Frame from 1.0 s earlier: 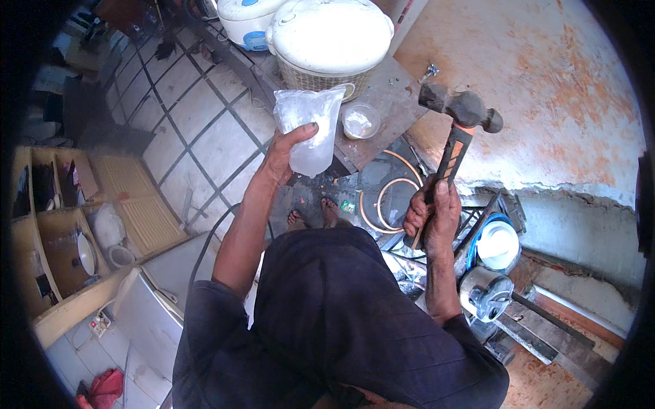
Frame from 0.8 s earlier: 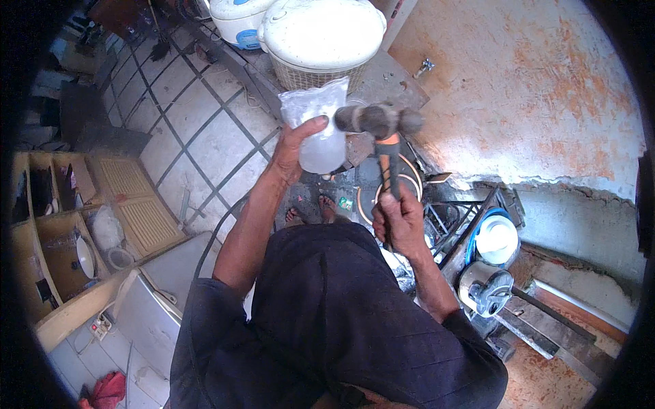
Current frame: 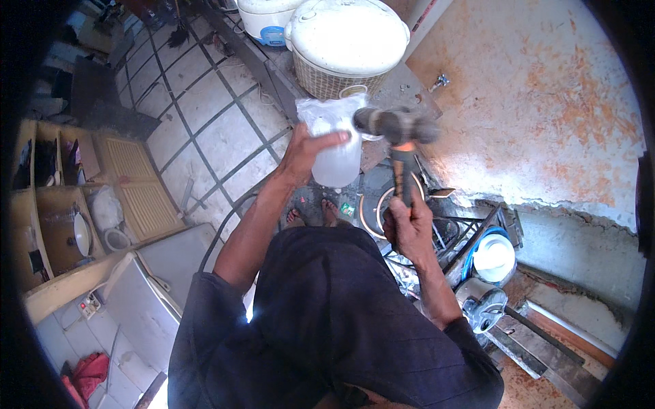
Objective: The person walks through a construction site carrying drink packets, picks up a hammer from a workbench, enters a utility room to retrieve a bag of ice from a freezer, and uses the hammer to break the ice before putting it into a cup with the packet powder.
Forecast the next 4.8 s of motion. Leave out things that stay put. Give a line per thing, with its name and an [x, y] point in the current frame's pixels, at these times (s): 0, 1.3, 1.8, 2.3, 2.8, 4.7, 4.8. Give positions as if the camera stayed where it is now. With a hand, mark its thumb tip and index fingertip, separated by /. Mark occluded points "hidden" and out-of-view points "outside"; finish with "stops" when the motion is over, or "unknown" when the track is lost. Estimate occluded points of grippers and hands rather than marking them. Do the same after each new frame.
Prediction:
clear plastic bag of ice: [334, 141] [345, 167] [354, 159] [387, 158] [400, 142] [337, 184] [331, 187]
hammer with orange and black handle: [403, 166] [409, 107] [403, 110] stops
left hand: [343, 138]/[345, 123] [353, 158]/[354, 143] [349, 127]/[364, 139] [394, 135]/[389, 133] [373, 112]/[415, 124] [345, 217]/[312, 165] [341, 223]/[304, 168]
right hand: [392, 200]/[392, 201] [406, 125]/[416, 126] [391, 135]/[386, 125] [422, 146]/[417, 142] [421, 109]/[420, 113] [340, 203]/[336, 177] [333, 206]/[331, 179]

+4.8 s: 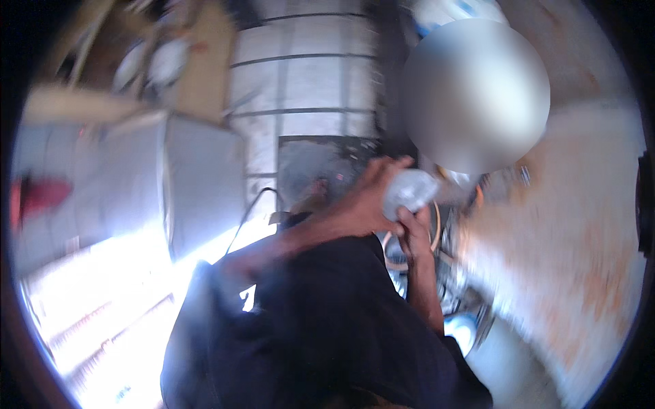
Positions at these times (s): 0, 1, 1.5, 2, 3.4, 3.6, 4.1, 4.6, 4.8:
clear plastic bag of ice: [409, 192] [195, 196] [149, 179] [169, 159] hidden hidden hidden hidden hidden
grey chest freezer lid: [135, 189] [124, 209] [76, 230] [76, 215] [124, 193] [137, 181] [134, 196] stops
clear plastic cup: [462, 161] [462, 161] [462, 161] [462, 161] [462, 161] [462, 161] [463, 161] [390, 168] [349, 168]
left hand: [398, 228]/[404, 161] [180, 192]/[180, 189] [59, 213]/[48, 212] [54, 220]/[47, 218] [166, 194]/[156, 180] [179, 190]/[167, 177] [216, 135]/[191, 126] [390, 188]/[390, 137] [364, 190]/[346, 145]
right hand: [401, 209]/[406, 184] [192, 201]/[200, 181] [145, 187]/[150, 162] [171, 173]/[170, 159] [322, 186]/[331, 180] [422, 184]/[434, 183] [449, 163]/[486, 155] [377, 189]/[418, 142] [442, 170]/[477, 145]

